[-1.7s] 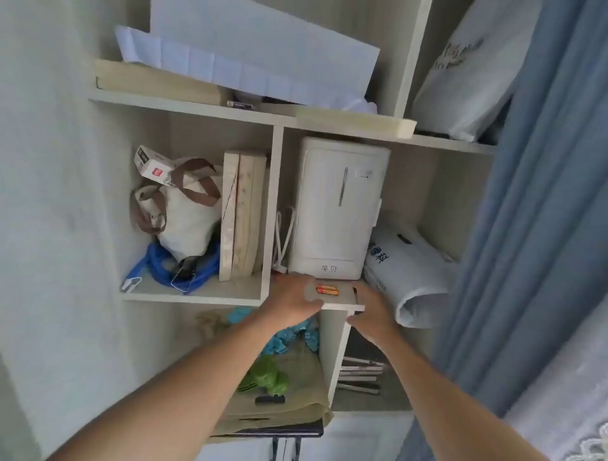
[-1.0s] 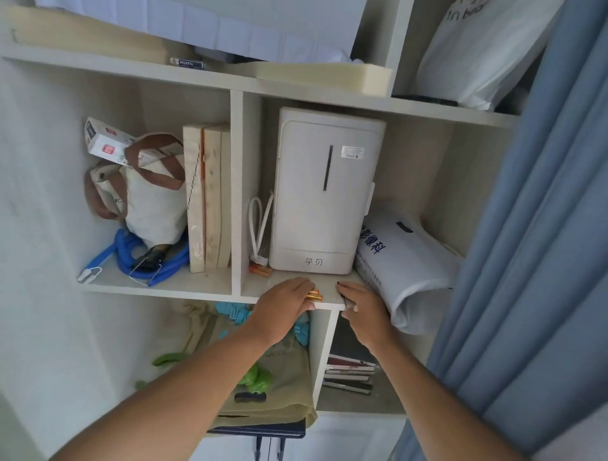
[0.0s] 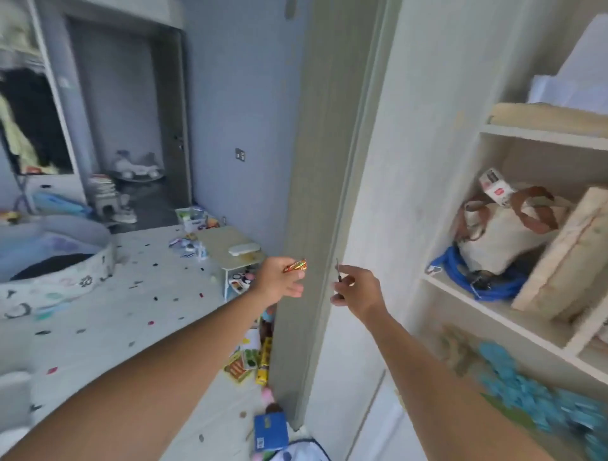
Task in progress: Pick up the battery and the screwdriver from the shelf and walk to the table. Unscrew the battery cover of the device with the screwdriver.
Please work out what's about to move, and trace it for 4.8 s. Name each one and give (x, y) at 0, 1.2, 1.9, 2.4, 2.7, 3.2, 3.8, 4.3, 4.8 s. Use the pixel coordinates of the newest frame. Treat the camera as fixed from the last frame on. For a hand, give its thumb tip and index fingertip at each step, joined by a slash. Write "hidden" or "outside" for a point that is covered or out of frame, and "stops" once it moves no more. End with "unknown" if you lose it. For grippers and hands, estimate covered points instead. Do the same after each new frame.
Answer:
orange and gold battery: (295, 264) (165, 229) (195, 215) (217, 227) (222, 234) (234, 249) (235, 250) (236, 250) (247, 237)
orange and gold battery: (297, 268) (165, 227) (194, 211) (216, 223) (221, 231) (233, 245) stops
small black-handled screwdriver: (339, 276) (184, 225) (207, 210) (224, 223) (228, 232) (238, 242) (245, 242) stops
left hand: (300, 276)/(303, 271) (166, 229)/(168, 230) (196, 212)/(196, 215) (217, 224)/(218, 226) (222, 232)/(222, 233) (232, 246)/(235, 246) (232, 247)/(237, 246) (232, 248)/(237, 245) (248, 239)/(250, 238)
right hand: (341, 290)/(335, 278) (181, 230)/(187, 223) (205, 213)/(211, 211) (221, 225)/(228, 224) (225, 234)/(231, 235) (236, 244)/(239, 244) (244, 245)/(245, 244) (251, 243)/(250, 243) (253, 242)/(251, 244)

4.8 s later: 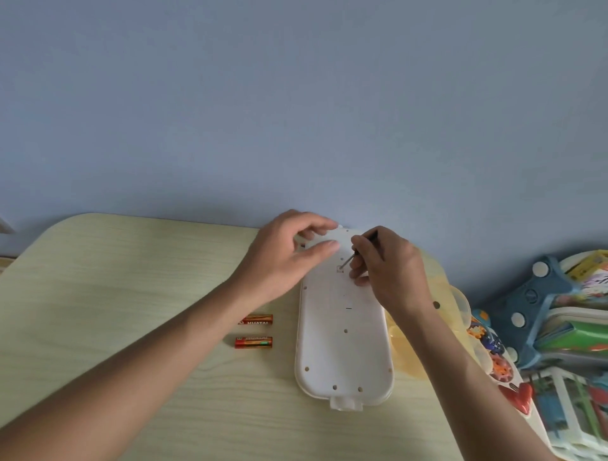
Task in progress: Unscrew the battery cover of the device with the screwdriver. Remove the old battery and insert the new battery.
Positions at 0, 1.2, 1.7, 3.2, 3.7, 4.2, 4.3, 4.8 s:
small black-handled screwdriver: (353, 255) (345, 257) (354, 243) (369, 267) (425, 382) (425, 459) outside outside
small white battery cover: (342, 292) (342, 292) (342, 292) (347, 290) (253, 301) (248, 317) (250, 318) hidden
left hand: (334, 244)/(336, 227) (372, 237)/(369, 232) (356, 232)/(346, 231) (354, 286)/(348, 261) (257, 283)/(259, 271) (255, 300)/(253, 285) (263, 292)/(258, 277) (328, 272)/(332, 262)
right hand: (360, 237)/(358, 253) (347, 245)/(342, 245) (353, 239)/(343, 242) (370, 266)/(362, 275) (417, 377)/(419, 357) (414, 458)/(438, 456) (412, 445)/(438, 445) (342, 298)/(338, 279)

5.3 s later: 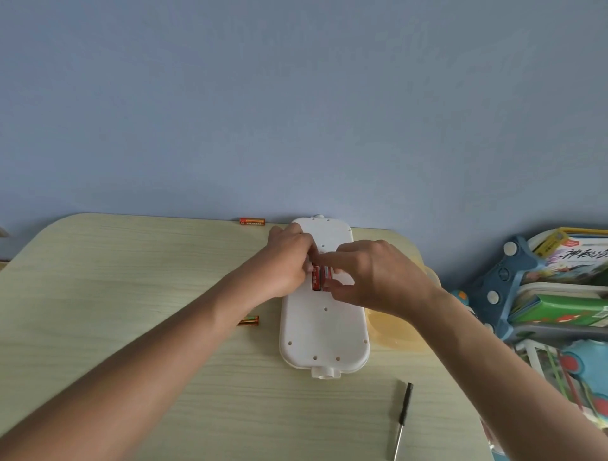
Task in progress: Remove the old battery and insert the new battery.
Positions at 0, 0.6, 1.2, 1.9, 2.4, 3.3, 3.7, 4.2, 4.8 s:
red battery: (316, 278) (317, 279) (389, 310) (391, 339) (393, 334) hidden hidden hidden hidden
red battery: (327, 276) (334, 272) (403, 304) (402, 341) (408, 337) hidden hidden hidden hidden
yellow bear-face plastic box: (397, 321) (397, 321) (397, 321) (397, 321) (420, 319) (423, 318) (424, 317) (415, 312) (415, 312)
left hand: (307, 257)/(313, 254) (319, 261)/(320, 256) (392, 295)/(391, 290) (399, 325)/(390, 315) (402, 365)/(384, 248) (399, 339)/(408, 307) (409, 320)/(406, 294) (342, 257)/(339, 246) (249, 237)/(251, 221)
right hand: (330, 280)/(315, 269) (335, 280)/(318, 277) (404, 293)/(409, 282) (397, 333)/(401, 322) (417, 371)/(439, 289) (418, 349)/(444, 293) (434, 319)/(437, 288) (387, 295)/(396, 262) (235, 325)/(227, 304)

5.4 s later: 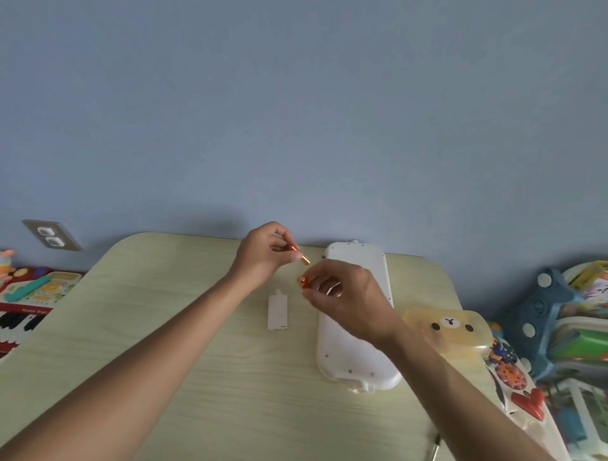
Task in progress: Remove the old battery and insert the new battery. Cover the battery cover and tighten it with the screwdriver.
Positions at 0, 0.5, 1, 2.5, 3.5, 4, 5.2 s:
orange and gold battery: (299, 254) (349, 290) (352, 299) (351, 293) (352, 295) hidden hidden
orange and gold battery: (305, 282) (367, 280) (370, 294) (360, 294) (362, 296) hidden hidden
small white battery cover: (277, 311) (277, 311) hidden hidden (301, 294) (358, 289) (358, 298)
left hand: (299, 255)/(292, 247) (354, 274)/(349, 272) (359, 282)/(356, 282) (356, 306)/(344, 262) (301, 291)/(308, 274) (361, 286)/(362, 266) (362, 295)/(360, 276)
right hand: (307, 291)/(302, 285) (370, 286)/(368, 272) (370, 299)/(365, 290) (358, 300)/(365, 261) (360, 340)/(367, 273) stops

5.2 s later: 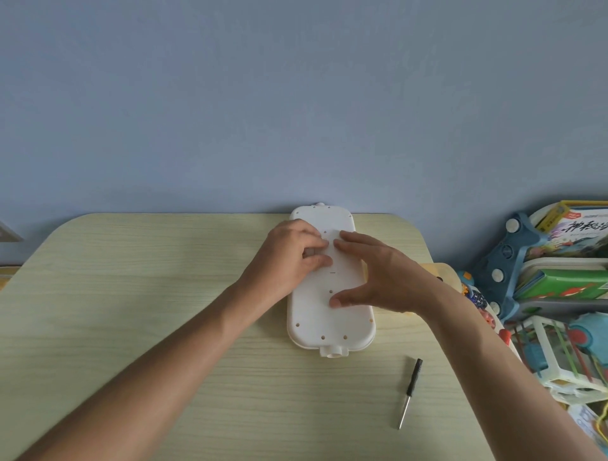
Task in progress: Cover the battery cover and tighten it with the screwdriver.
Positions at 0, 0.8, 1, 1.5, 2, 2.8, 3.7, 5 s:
small black-handled screwdriver: (409, 393) (409, 393) (409, 393) (424, 377) (361, 240) (331, 219) (325, 222) (327, 222)
left hand: (330, 258)/(328, 238) (335, 268)/(318, 223) (343, 276)/(323, 225) (341, 285)/(322, 229) (344, 286)/(321, 228) (345, 285)/(321, 225) (341, 212)/(331, 204) (339, 206)/(331, 203)
right hand: (330, 304)/(334, 236) (339, 292)/(337, 242) (389, 321)/(384, 304) (412, 388)/(411, 383) (369, 238)/(366, 238) (334, 205)/(331, 215) (316, 218)/(327, 229) (319, 218)/(336, 228)

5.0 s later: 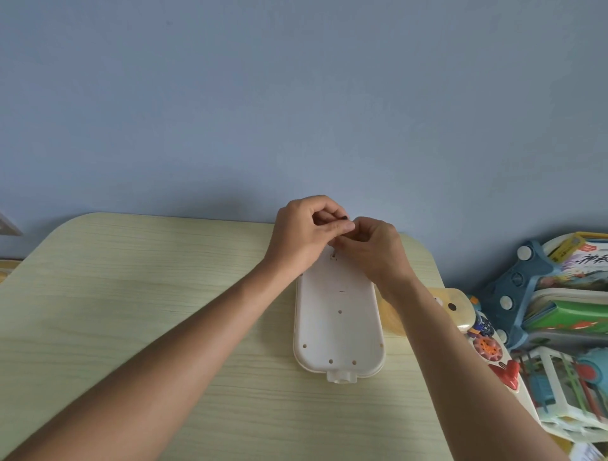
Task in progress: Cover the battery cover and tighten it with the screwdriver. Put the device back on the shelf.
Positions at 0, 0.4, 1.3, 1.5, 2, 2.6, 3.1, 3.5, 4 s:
small black-handled screwdriver: (339, 240) (447, 235) outside outside hidden hidden hidden hidden hidden
yellow bear-face plastic box: (432, 310) (432, 310) (538, 201) outside hidden hidden hidden hidden hidden
left hand: (352, 224)/(345, 220) (406, 253)/(393, 219) (502, 235)/(490, 193) outside unknown
right hand: (331, 235)/(348, 246) (442, 232)/(423, 227) (524, 247)/(536, 227) outside unknown

